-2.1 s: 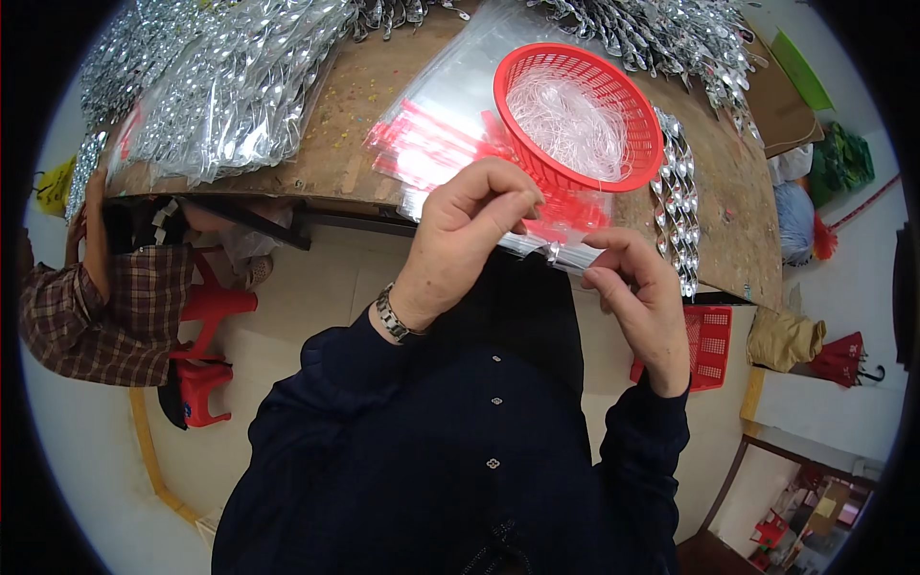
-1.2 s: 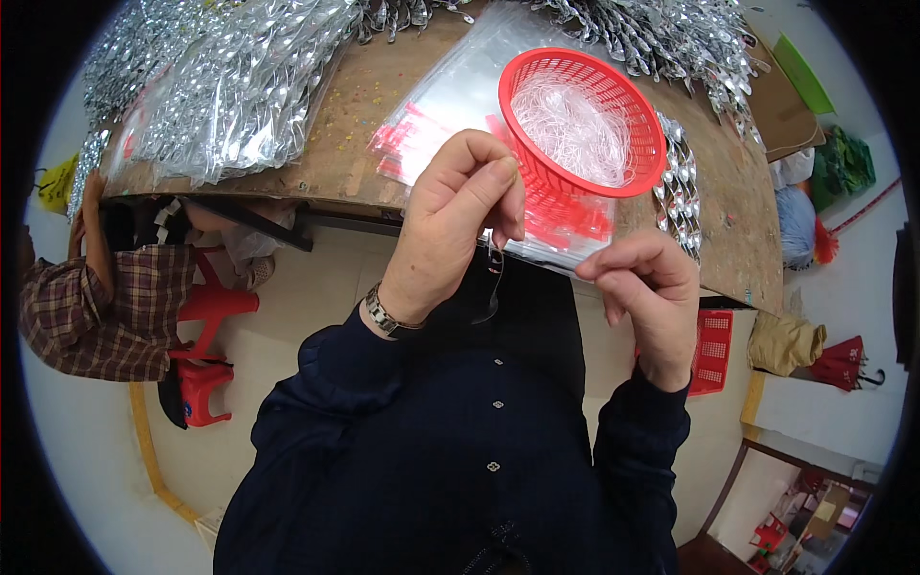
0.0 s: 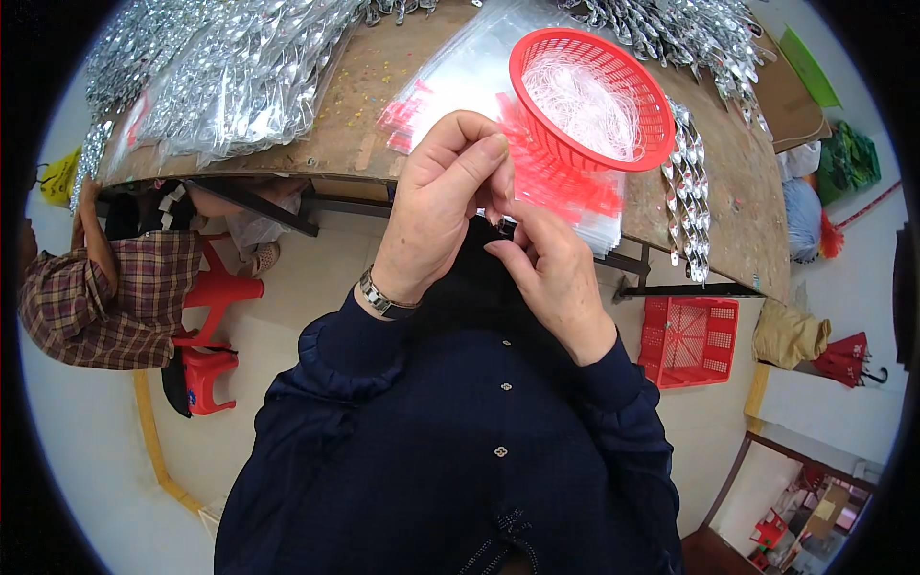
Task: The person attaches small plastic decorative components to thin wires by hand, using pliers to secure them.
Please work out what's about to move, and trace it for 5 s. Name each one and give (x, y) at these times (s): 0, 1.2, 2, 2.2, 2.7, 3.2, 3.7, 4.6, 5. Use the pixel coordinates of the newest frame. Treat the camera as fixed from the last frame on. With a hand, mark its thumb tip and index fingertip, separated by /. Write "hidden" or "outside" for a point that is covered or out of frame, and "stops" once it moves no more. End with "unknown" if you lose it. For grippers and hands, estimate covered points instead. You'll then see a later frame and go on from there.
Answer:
twisted silver strip: (505, 227) (486, 237) (485, 260) (484, 260) (530, 242) (549, 252) (571, 252) (573, 250) (587, 244)
thin white string: (506, 194) hidden (490, 224) (495, 238) (505, 264) (538, 242) (559, 245) (567, 244) (559, 248)
left hand: (491, 138)/(500, 146) (489, 147)/(497, 151) (485, 154)/(493, 158) (486, 159)/(494, 163) (468, 172)/(481, 172) (503, 193)/(512, 199) (527, 227)/(542, 225) (547, 249)/(550, 257) (542, 228)/(555, 237)
right hand: (503, 245)/(509, 204) (500, 230)/(503, 215) (489, 287)/(495, 244) (489, 274)/(492, 245) (536, 244)/(540, 246) (566, 236)/(560, 236) (605, 225)/(599, 226) (621, 226)/(612, 215) (586, 252)/(577, 242)

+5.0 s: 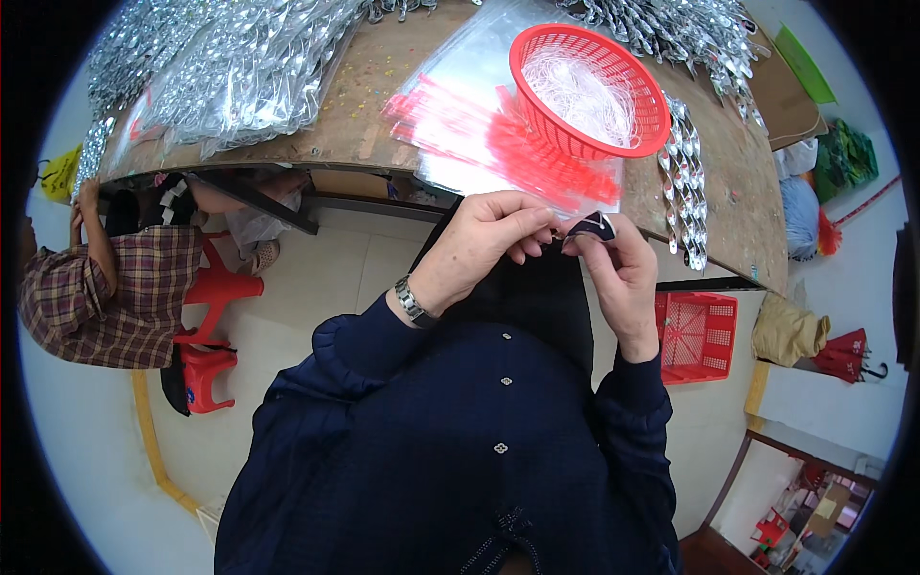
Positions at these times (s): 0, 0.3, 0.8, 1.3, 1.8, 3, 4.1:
twisted silver strip: (586, 230) (565, 246) (561, 259) (578, 254) (592, 260) (576, 230) (575, 230)
thin white string: (559, 234) (557, 239) (554, 246) (560, 241) (564, 237) (586, 219) (580, 200)
left hand: (543, 213)/(555, 223) (540, 222)/(551, 235) (538, 230)/(546, 240) (549, 238)/(552, 249) (549, 238)/(552, 251) (564, 206)/(567, 211) (574, 208)/(576, 200)
right hand: (586, 238)/(577, 228) (566, 253)/(562, 239) (549, 269)/(554, 254) (572, 249)/(570, 244) (579, 245)/(584, 246) (614, 225)/(602, 210) (600, 221)/(587, 204)

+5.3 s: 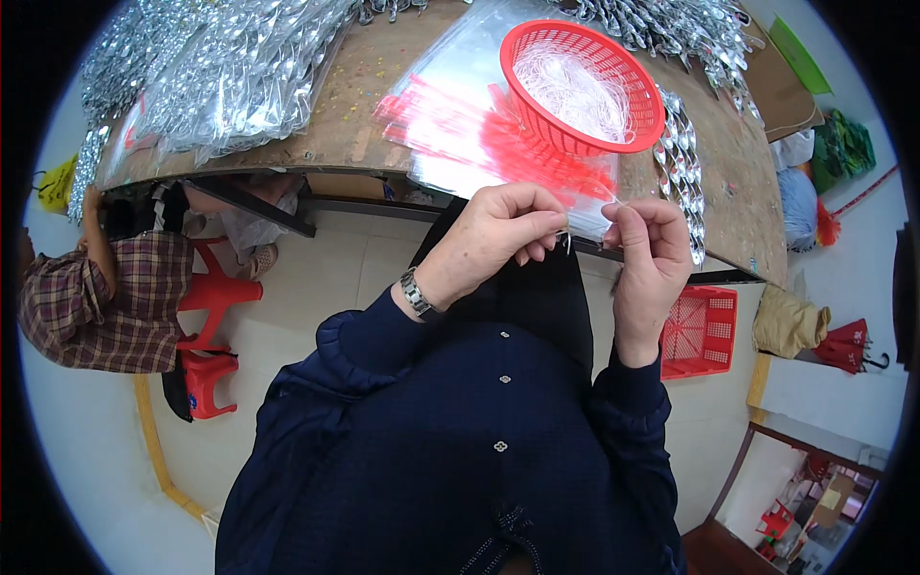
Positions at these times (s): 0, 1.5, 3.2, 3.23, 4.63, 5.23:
twisted silver strip: (566, 239) (551, 261) (552, 289) (550, 289) (530, 270) (532, 271)
thin white string: (589, 216) (553, 204) (594, 223) (594, 223) (570, 224) (575, 236)
left hand: (560, 217)/(565, 224) (544, 195)/(552, 199) (578, 225)/(593, 228) (578, 228)/(593, 231) (568, 232)/(573, 239) (566, 229)/(572, 240)
right hand: (627, 211)/(625, 210) (566, 239)/(571, 236) (610, 212)/(618, 210) (611, 210)/(619, 209) (574, 261)/(580, 253) (585, 243)/(590, 243)

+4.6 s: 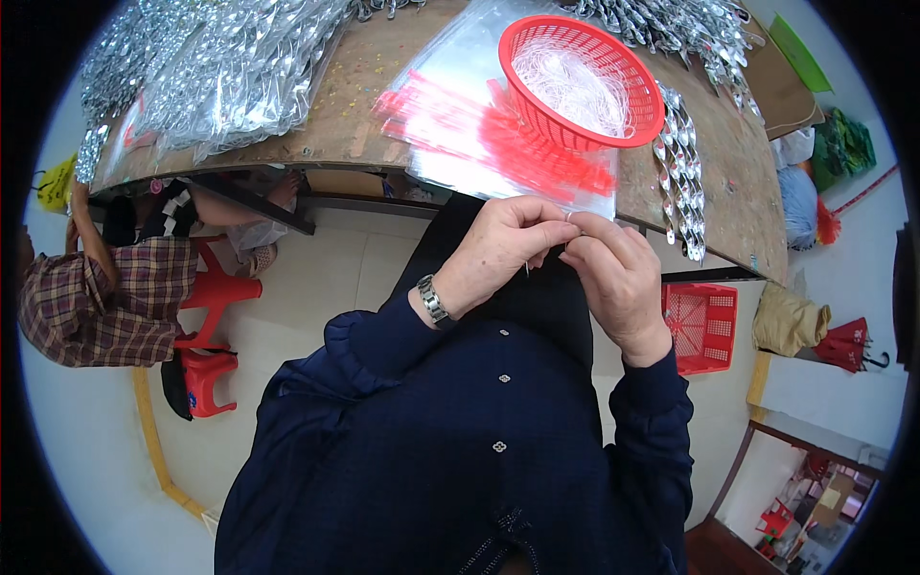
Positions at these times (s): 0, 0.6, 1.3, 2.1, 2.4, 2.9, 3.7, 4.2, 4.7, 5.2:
twisted silver strip: (529, 266) (531, 266) (532, 275) (532, 274) (534, 274) (540, 277) (542, 278) (541, 280) (535, 295) (542, 290)
thin white string: (569, 218) (575, 231) (578, 235) (574, 230) (575, 229) (574, 231) (572, 229) (581, 231) (603, 252) (603, 247)
left hand: (568, 227)/(572, 234) (565, 224)/(571, 236) (568, 240)/(573, 254) (564, 231)/(569, 242) (568, 233)/(572, 242) (565, 235)/(571, 245) (563, 236)/(564, 241) (569, 239)/(577, 251) (575, 266)/(572, 277) (582, 257)/(583, 269)
right hand: (574, 256)/(580, 248) (585, 238)/(590, 238) (589, 235)/(584, 240) (594, 239)/(592, 236) (586, 241)/(588, 236) (585, 239)/(587, 236) (586, 236)/(588, 233) (595, 231)/(590, 229) (656, 214)/(653, 217) (651, 207)/(647, 194)

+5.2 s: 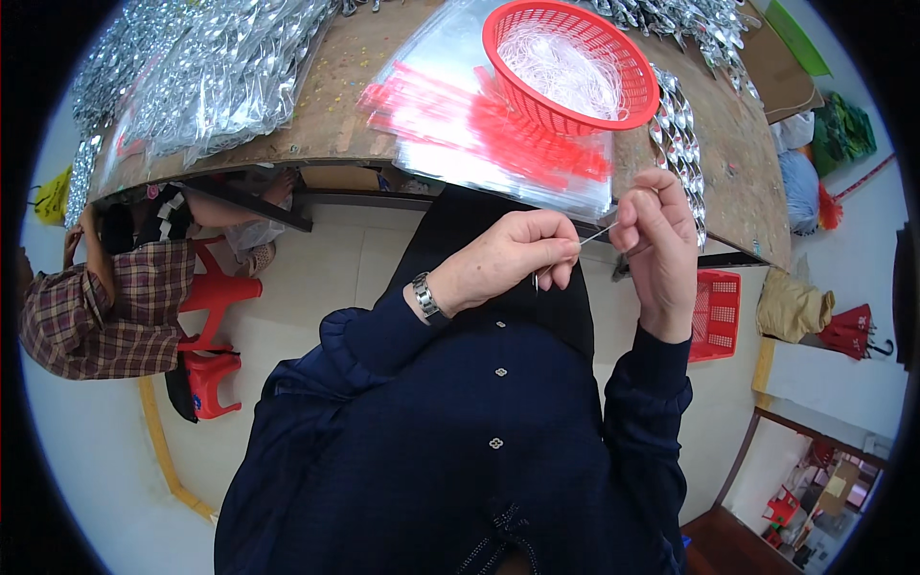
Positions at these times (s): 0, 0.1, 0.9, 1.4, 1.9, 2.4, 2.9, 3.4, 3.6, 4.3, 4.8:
twisted silver strip: (536, 280) (538, 283) (513, 259) (507, 260) (533, 256) (569, 251) (607, 226) (719, 182) (709, 166) (690, 148) (680, 118)
thin white string: (598, 234) (600, 235) (587, 219) (592, 212) (613, 219) (580, 192) (590, 115) (722, 84) (705, 79) hidden hidden
left hand: (576, 246)/(578, 258) (581, 250)/(585, 260) (556, 222)/(560, 236) (548, 216)/(549, 230) (566, 248)/(571, 257) (569, 192)/(570, 219) (574, 74)/(617, 86) (583, 185)/(603, 182) (564, 194)/(585, 191) (470, 60)/(484, 57) outside
right hand: (646, 192)/(642, 178) (642, 193)/(637, 173) (631, 204)/(619, 190) (636, 205)/(640, 208) (652, 198)/(655, 202) (646, 204)/(640, 207) (594, 259)/(594, 256) (719, 180)/(715, 191) (712, 154)/(712, 167) (685, 127)/(694, 131) (686, 136)/(687, 134)

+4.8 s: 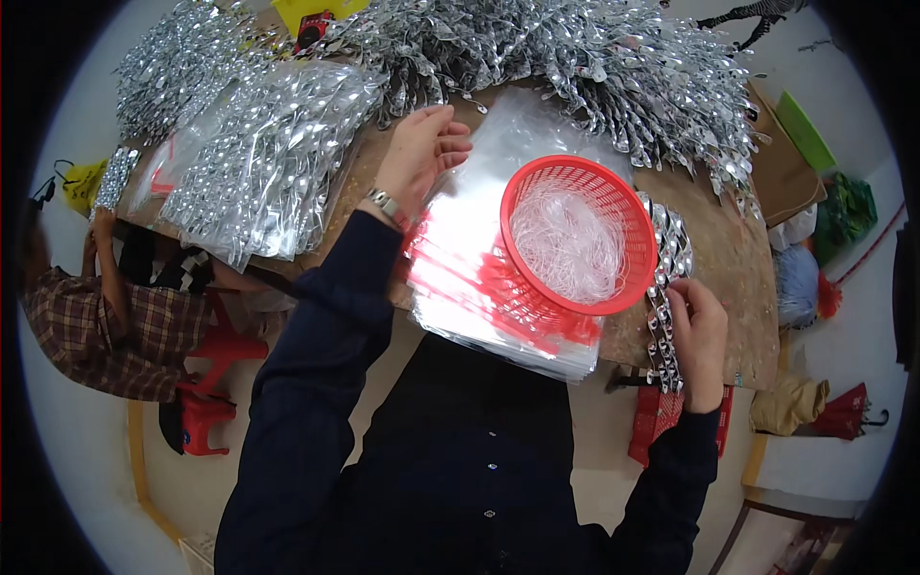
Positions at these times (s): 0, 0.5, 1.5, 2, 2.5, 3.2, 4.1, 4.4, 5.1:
twisted silver strip: hidden (503, 66) (635, 334) (512, 320) (498, 317) stops
left hand: (450, 108)/(456, 116) (500, 64)/(507, 79) (519, 423)/(516, 425) (512, 316)/(540, 302) (505, 298)/(517, 298) (506, 294)/(519, 287) (517, 298)/(518, 293) stops
right hand: (679, 293)/(682, 289) (646, 333)/(648, 327) (611, 353)/(593, 335) (535, 392)/(536, 381) (614, 244)/(614, 235) (605, 226)/(606, 221) (615, 218)/(619, 222) (615, 217)/(617, 222) (628, 221)/(621, 211)

